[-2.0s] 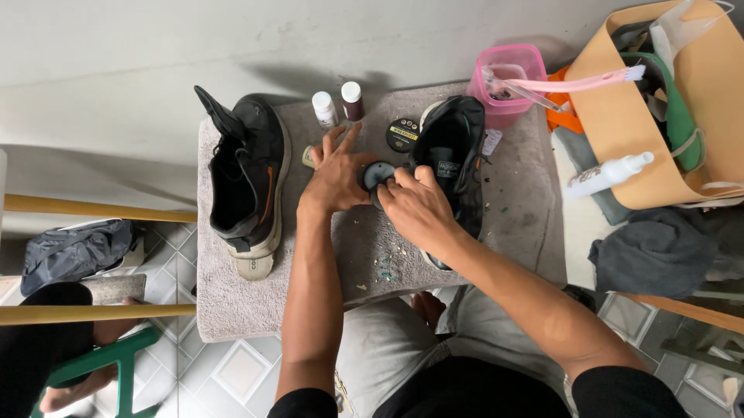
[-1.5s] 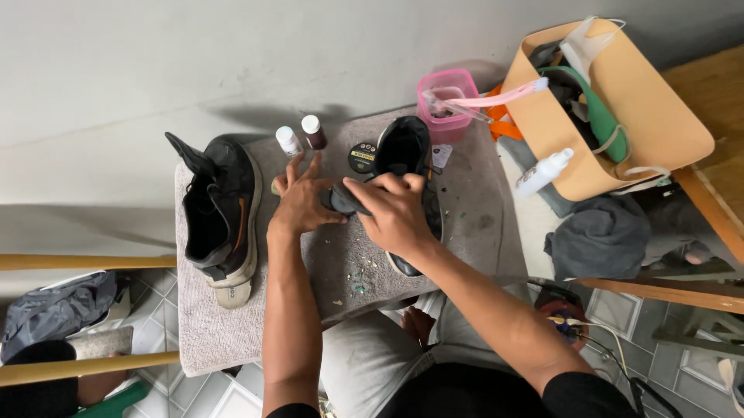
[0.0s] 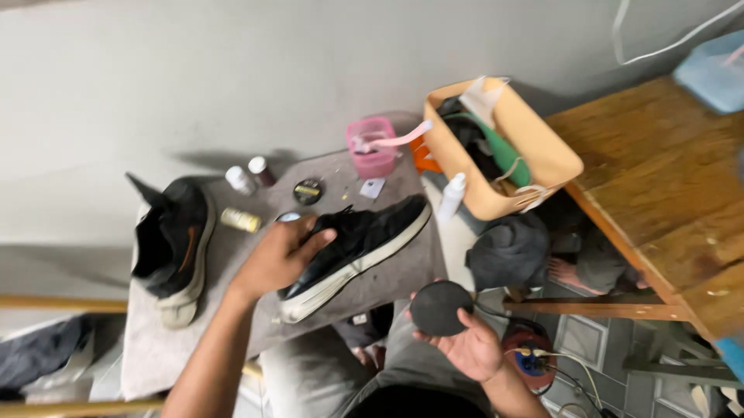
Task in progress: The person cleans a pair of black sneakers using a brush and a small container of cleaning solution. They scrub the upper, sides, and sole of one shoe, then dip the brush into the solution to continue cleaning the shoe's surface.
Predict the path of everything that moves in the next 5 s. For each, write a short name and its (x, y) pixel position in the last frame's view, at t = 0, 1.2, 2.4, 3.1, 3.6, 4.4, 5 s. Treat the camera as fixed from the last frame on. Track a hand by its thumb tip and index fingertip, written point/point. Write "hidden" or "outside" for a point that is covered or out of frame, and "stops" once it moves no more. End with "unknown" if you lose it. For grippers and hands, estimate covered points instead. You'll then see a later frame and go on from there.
black sneaker with white midsole: (355, 252) (340, 266) (324, 270) (335, 265) (328, 260) (337, 271) (329, 282)
round black sponge pad: (441, 308) (407, 287) (347, 266) (315, 314) (327, 278) (317, 350) (392, 229)
left hand: (332, 232)/(300, 246) (299, 241)/(319, 242) (276, 234)/(320, 233) (266, 240)/(324, 235) (252, 246)/(315, 231) (324, 282)/(318, 223) (311, 257)/(327, 244)
right hand: (460, 311)/(436, 285) (421, 292)/(408, 267) (350, 282)/(333, 256) (325, 345)/(291, 338) (344, 292)/(314, 282) (346, 350)/(304, 357) (393, 236)/(385, 214)

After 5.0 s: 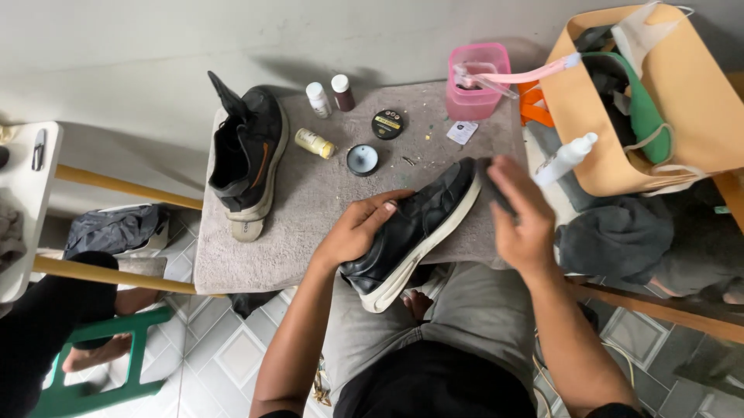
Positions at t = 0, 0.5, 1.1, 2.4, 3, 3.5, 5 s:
round black sponge pad: (495, 188) (457, 183) (375, 304) (489, 289) (500, 290) (510, 301) (518, 298)
left hand: (394, 202)/(411, 190) (390, 193)/(406, 202) (386, 190)/(402, 206) (359, 258)/(366, 266) (388, 270)/(383, 270) (394, 253)/(385, 252) (362, 278)/(356, 275)
right hand: (493, 196)/(492, 169) (467, 195)/(449, 172) (388, 326)/(364, 323) (494, 293)/(489, 272) (504, 296)/(501, 271) (515, 307)/(513, 278) (524, 305)/(522, 276)

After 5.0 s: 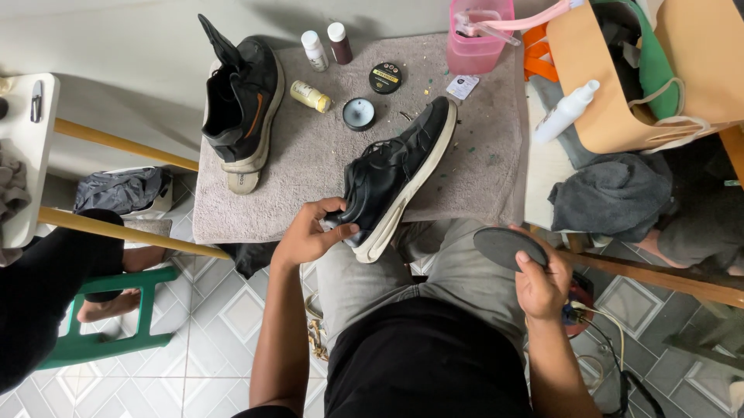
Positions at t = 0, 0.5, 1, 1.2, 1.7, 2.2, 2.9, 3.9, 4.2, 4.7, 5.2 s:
black sneaker with white midsole: (398, 178) (397, 178) (395, 174) (400, 149) (408, 167) (412, 169) (415, 168) (385, 153) (358, 147) (349, 135) (348, 128)
round black sponge pad: (509, 248) (511, 222) (460, 139) (394, 186) (392, 230) (425, 215) (503, 203) (439, 197) (439, 172) (434, 165) (421, 168)
left hand: (355, 225)/(349, 221) (352, 219)/(350, 223) (359, 197)/(355, 206) (362, 180)/(359, 193) (364, 198)/(376, 204) (383, 205)/(399, 204) (394, 213)/(392, 168) (363, 185)/(376, 139) (324, 180)/(343, 128) (296, 179)/(329, 127) (290, 173)/(326, 123)
right hand: (515, 255)/(515, 227) (519, 233)/(517, 206) (450, 154)/(451, 129) (389, 217)/(373, 189) (397, 265)/(373, 242) (437, 249)/(413, 222) (513, 227)/(502, 200) (445, 210)/(438, 196) (443, 179)/(443, 159) (436, 182)/(439, 153) (425, 186)/(427, 159)

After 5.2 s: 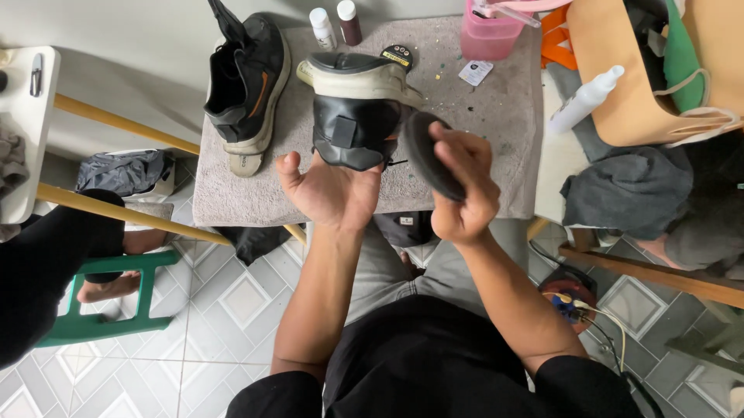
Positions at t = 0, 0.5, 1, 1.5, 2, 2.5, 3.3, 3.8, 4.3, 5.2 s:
black sneaker with white midsole: (357, 110) (365, 97) (365, 92) (359, 94) (355, 113) (367, 152) (344, 172) (352, 185) (384, 180) (416, 157)
round black sponge pad: (432, 154) (439, 144) (415, 156) (441, 148) (426, 176) (432, 155) (437, 180) (437, 206) (473, 237) (435, 237)
left hand: (294, 155)/(334, 104) (296, 142)/(342, 91) (290, 137)/(337, 88) (283, 146)/(325, 94) (283, 168)/(322, 108) (314, 199)/(349, 140) (309, 226)/(315, 181) (320, 247)/(329, 203) (346, 240)/(364, 210) (324, 224)/(400, 174)
right hand: (435, 173)/(439, 144) (446, 166)/(450, 126) (437, 168)/(419, 147) (450, 164)/(450, 138) (446, 187)/(433, 167) (434, 160)/(435, 134) (443, 197)/(447, 172) (449, 218)/(447, 192) (491, 253)/(485, 223) (437, 270)/(423, 223)

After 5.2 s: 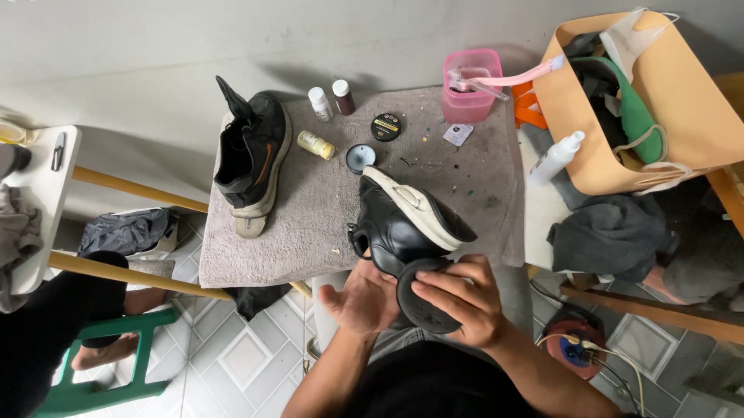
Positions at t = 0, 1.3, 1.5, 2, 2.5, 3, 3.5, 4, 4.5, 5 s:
black sneaker with white midsole: (405, 223) (376, 227) (332, 217) (285, 206) (294, 206) (316, 227) (322, 250) (328, 249) (338, 255) (365, 264)
round black sponge pad: (428, 296) (411, 282) (418, 241) (381, 222) (387, 214) (435, 199) (356, 165) (357, 165) (356, 162) (394, 145)
left hand: (324, 290)/(391, 238) (275, 278)/(362, 234) (233, 267)/(300, 204) (195, 278)/(226, 205) (204, 283)/(241, 211) (244, 275)/(282, 219) (240, 288)/(278, 250) (250, 282)/(281, 250) (272, 286)/(305, 251) (334, 315)/(344, 280)
right hand: (432, 329)/(415, 284) (414, 320)/(408, 276) (421, 239)/(418, 224) (393, 225)/(378, 205) (391, 217)/(379, 199) (435, 201)/(432, 183) (372, 175)/(352, 166) (373, 175)/(355, 170) (368, 174)/(349, 162) (397, 148)/(390, 130)

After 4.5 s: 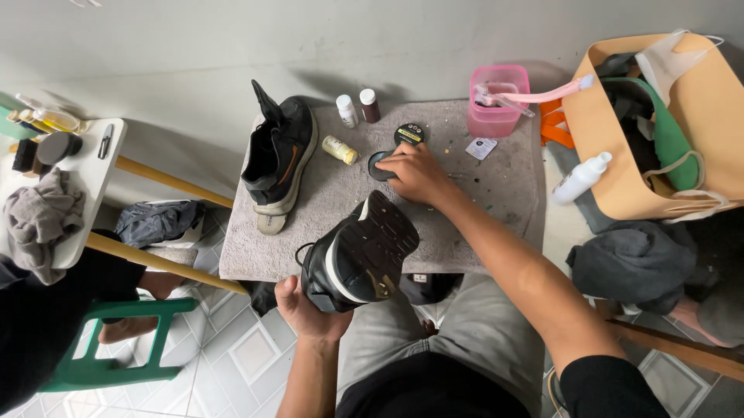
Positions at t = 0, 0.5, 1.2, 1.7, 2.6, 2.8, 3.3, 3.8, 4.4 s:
black sneaker with white midsole: (358, 253) (383, 265) (384, 277) (387, 286) (386, 287) (384, 284) (380, 282) (384, 283) (386, 280)
round black sponge pad: (382, 166) (422, 151) (418, 230) (414, 240) (419, 240) (415, 267) (414, 237) (443, 216) (451, 212)
left hand: (293, 276)/(327, 247) (348, 312)/(361, 279) (340, 343)/(343, 315) (354, 336)/(339, 308) (353, 336)/(339, 308) (350, 332)/(345, 320) (343, 328)/(338, 319) (344, 331)/(339, 321) (337, 332)/(329, 316)
right hand: (393, 179)/(376, 165) (424, 154)/(419, 136) (422, 253)/(410, 227) (422, 256)/(411, 232) (431, 264)/(416, 233) (426, 288)/(408, 265) (427, 260)/(407, 240) (460, 228)/(437, 217) (464, 225)/(442, 210)

